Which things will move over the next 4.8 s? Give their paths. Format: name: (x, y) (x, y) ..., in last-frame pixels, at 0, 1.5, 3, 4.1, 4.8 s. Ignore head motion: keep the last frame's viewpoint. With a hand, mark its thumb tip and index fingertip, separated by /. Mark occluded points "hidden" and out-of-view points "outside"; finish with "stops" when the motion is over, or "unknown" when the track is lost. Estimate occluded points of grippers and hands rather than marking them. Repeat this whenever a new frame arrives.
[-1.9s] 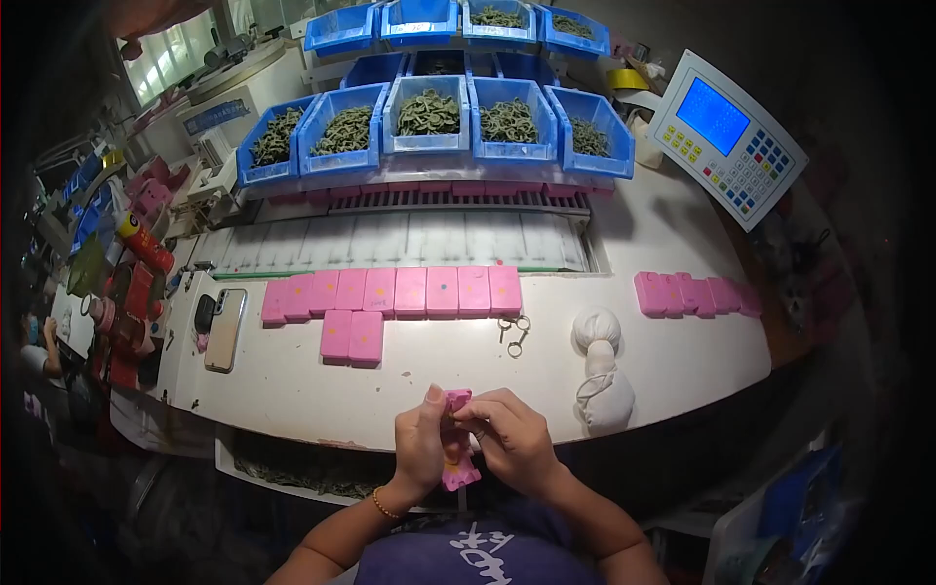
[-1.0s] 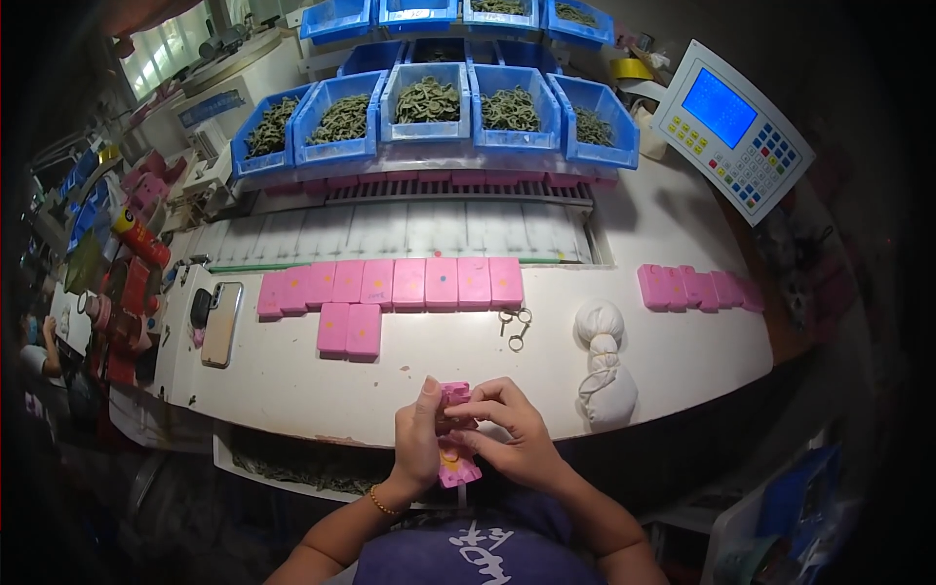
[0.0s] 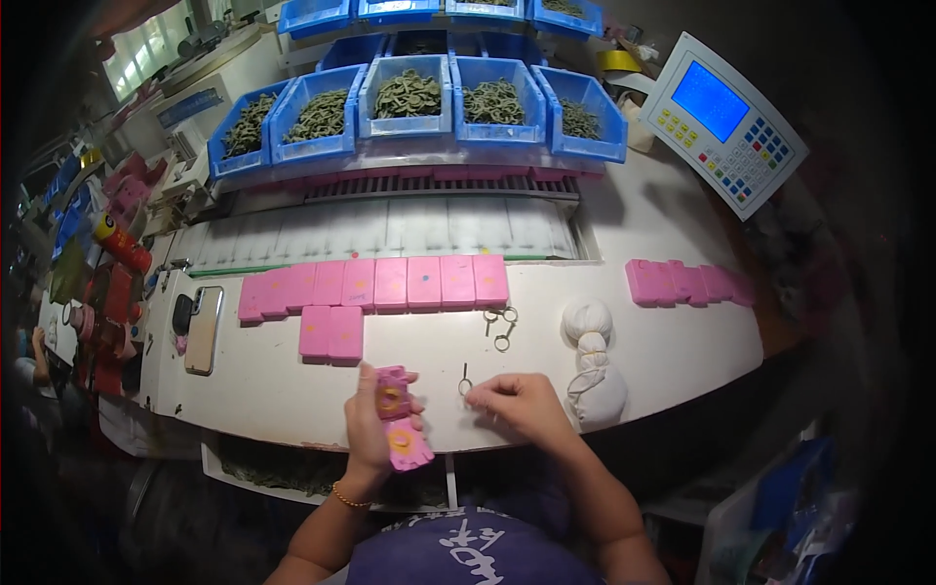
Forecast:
pink rubber mold: (401, 418) (436, 430) (364, 214) (275, 230) (275, 230)
green wax ring: (465, 386) (473, 372) (473, 372) (485, 385) (482, 409)
left hand: (359, 363)/(410, 379) (408, 376)/(455, 401) (371, 215)/(351, 204) (463, 403)/(456, 393) (469, 411)/(476, 406)
right hand: (471, 400)/(470, 399) (488, 441)/(496, 392) (525, 398)/(523, 388) (491, 397)/(481, 387) (492, 407)/(480, 400)

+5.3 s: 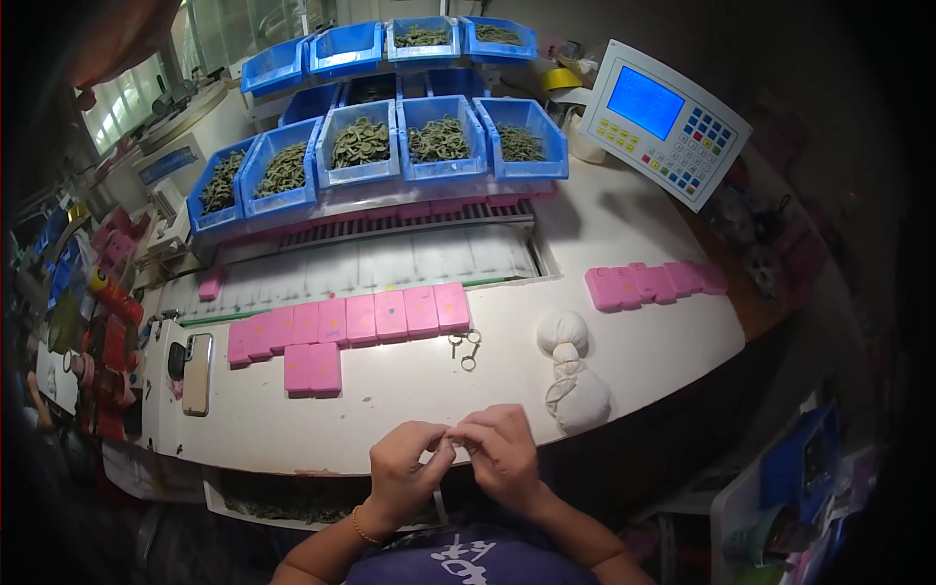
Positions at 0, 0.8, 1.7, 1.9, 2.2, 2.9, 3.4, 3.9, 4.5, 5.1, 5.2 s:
green wax ring: (456, 440) hidden (504, 377) stops
green wax ring: (468, 363) (462, 367) (461, 424) (488, 379) stops
green wax ring: (455, 339) (455, 339) (455, 339) (455, 339) (455, 339) (454, 412) (454, 434) (455, 434) (460, 431) (464, 435) (462, 440)
left hand: (449, 439)/(448, 431) (402, 467)/(408, 466) (440, 462)/(432, 460) (401, 485)/(391, 485) (442, 386)/(423, 385) (440, 423)/(427, 421) (439, 431)/(433, 428) (445, 438)/(459, 441) (436, 441)/(436, 437) (400, 475)/(397, 468) (414, 459)/(412, 447)
right hand: (464, 437)/(458, 427) (469, 377)/(464, 371) (481, 424)/(477, 414) (506, 388)/(506, 377) (486, 401)/(484, 390) (458, 424)/(444, 416) (463, 431)/(450, 432) (465, 431)/(456, 426) (460, 434)/(462, 428) stops

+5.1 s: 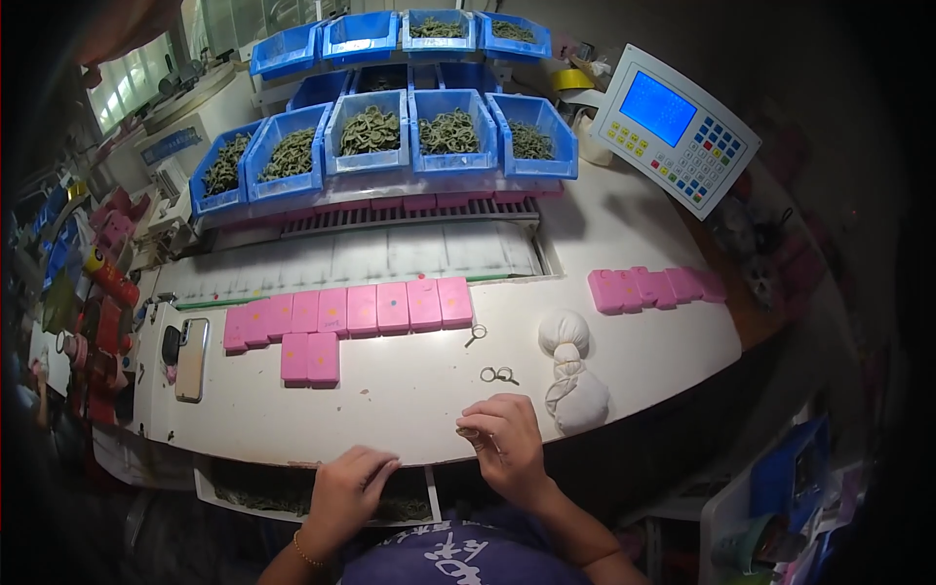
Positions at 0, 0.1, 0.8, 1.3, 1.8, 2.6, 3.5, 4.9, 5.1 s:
green wax ring: (465, 431) (463, 437) (458, 438) (452, 439) (454, 438) (457, 441) (504, 365) stops
green wax ring: (480, 332) (480, 332) (480, 332) (480, 332) (480, 332) (480, 332) (480, 336) (483, 407) (473, 414)
left hand: (396, 470)/(393, 462) (411, 453)/(410, 442) (436, 447)/(445, 437) (430, 444)/(436, 435) (439, 446)/(445, 433) (420, 433)/(422, 424) (466, 340)/(455, 338) (461, 424)/(470, 424) (463, 427)/(461, 421)
right hand: (461, 431)/(463, 420) (461, 434)/(462, 422) (463, 440)/(457, 428) (455, 447)/(453, 440) (457, 451)/(450, 455) (464, 445)/(460, 458) (512, 397)/(521, 389) (474, 419)/(473, 411) (477, 420)/(475, 408)

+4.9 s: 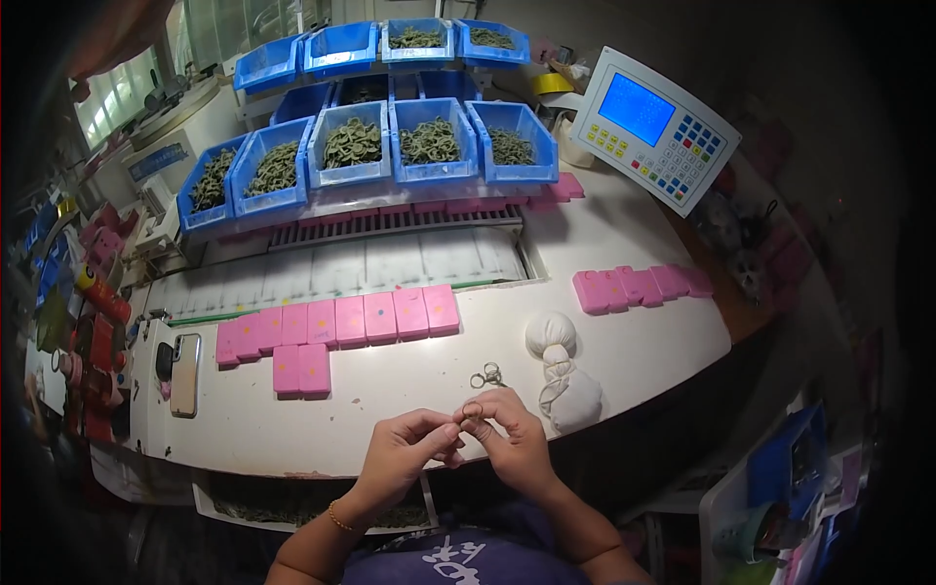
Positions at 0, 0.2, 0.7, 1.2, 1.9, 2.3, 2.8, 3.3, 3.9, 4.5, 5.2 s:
pink rubber mold: (314, 369) (314, 369) (314, 369) (314, 369) (314, 369) (314, 369) (314, 369) (392, 416) (422, 442) (421, 431) (429, 438)
green wax ring: (471, 411) (462, 419) (506, 381) hidden hidden hidden hidden hidden hidden hidden hidden
left hand: (451, 429)/(461, 429) (454, 432)/(452, 426) (366, 493)/(361, 488) (467, 462)/(496, 453) (453, 306)/(477, 305) (480, 88)/(484, 113) (316, 383)/(284, 372) (403, 425)/(385, 395) (439, 455)/(422, 422) (436, 448)/(412, 411) (437, 455)/(421, 415)
right hand: (465, 424)/(463, 416) (467, 424)/(465, 413) (510, 390)/(517, 386) (466, 428)/(464, 405) (492, 410)/(493, 401) (496, 419)/(497, 410) (492, 408)/(491, 401) (438, 429)/(437, 403) (430, 447)/(422, 411) (442, 428)/(423, 407) (437, 428)/(426, 415)

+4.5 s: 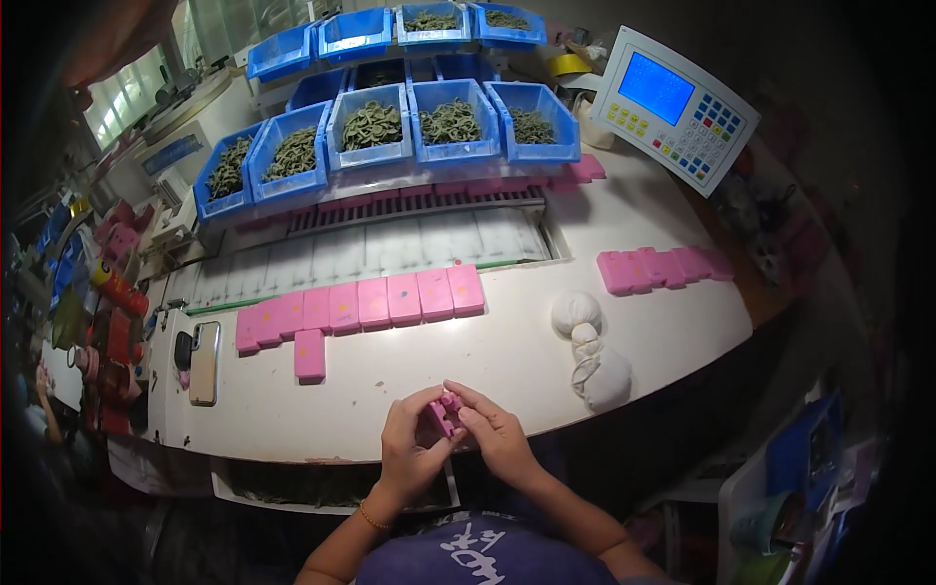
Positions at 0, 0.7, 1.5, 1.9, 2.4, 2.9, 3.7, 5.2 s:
pink rubber mold: (446, 414) (453, 421) (456, 421) (453, 415) (459, 418) (440, 411) hidden (471, 395)
left hand: (460, 431)/(436, 394) (461, 438)/(446, 398) (462, 439)/(450, 399) (458, 433)/(445, 396) (457, 434)/(451, 396) (435, 420)/(429, 390) (504, 370)/(509, 369) (461, 391)/(451, 399)
right hand: (467, 411)/(447, 389) (462, 411)/(451, 397) (467, 387)/(457, 379) (475, 427)/(460, 387) (473, 419)/(457, 391) (457, 389)/(444, 387) (451, 362)/(452, 349) (488, 397)/(492, 389)

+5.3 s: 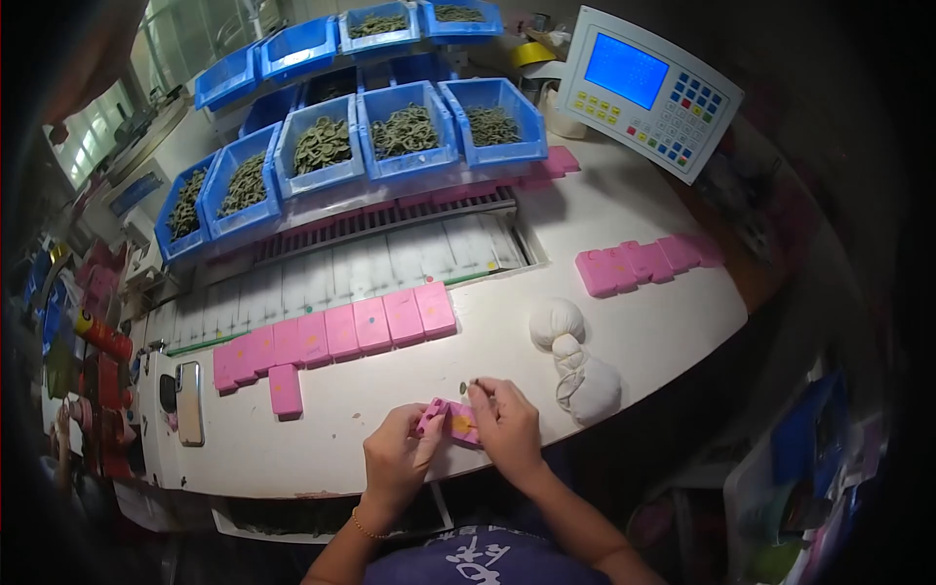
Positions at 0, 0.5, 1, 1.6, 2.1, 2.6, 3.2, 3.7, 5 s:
pink rubber mold: (449, 420) (411, 447) (375, 458) (399, 465) (405, 453) (345, 465) (363, 451) (378, 462) (421, 462)
white cloth powder bag: (573, 360) (573, 360) (573, 360) (573, 360) (573, 360) (573, 360) (570, 338) (399, 434) (532, 381)
small green wax casting: (465, 388) (448, 352) stops
left hand: (436, 415)/(425, 414) (399, 430)/(399, 413) (353, 455)/(395, 441) (405, 473)/(411, 461) (392, 455)/(420, 453) (302, 432)/(363, 445) (318, 417)/(374, 424) (342, 417)/(392, 433) (403, 460)/(415, 450)
right hand: (473, 395)/(477, 382) (422, 468)/(435, 446) (409, 470)/(411, 452) (430, 468)/(411, 453) (439, 445)/(439, 444) (455, 430)/(466, 390) (570, 357)/(572, 321) (422, 465)/(379, 447) (425, 461)/(417, 437)

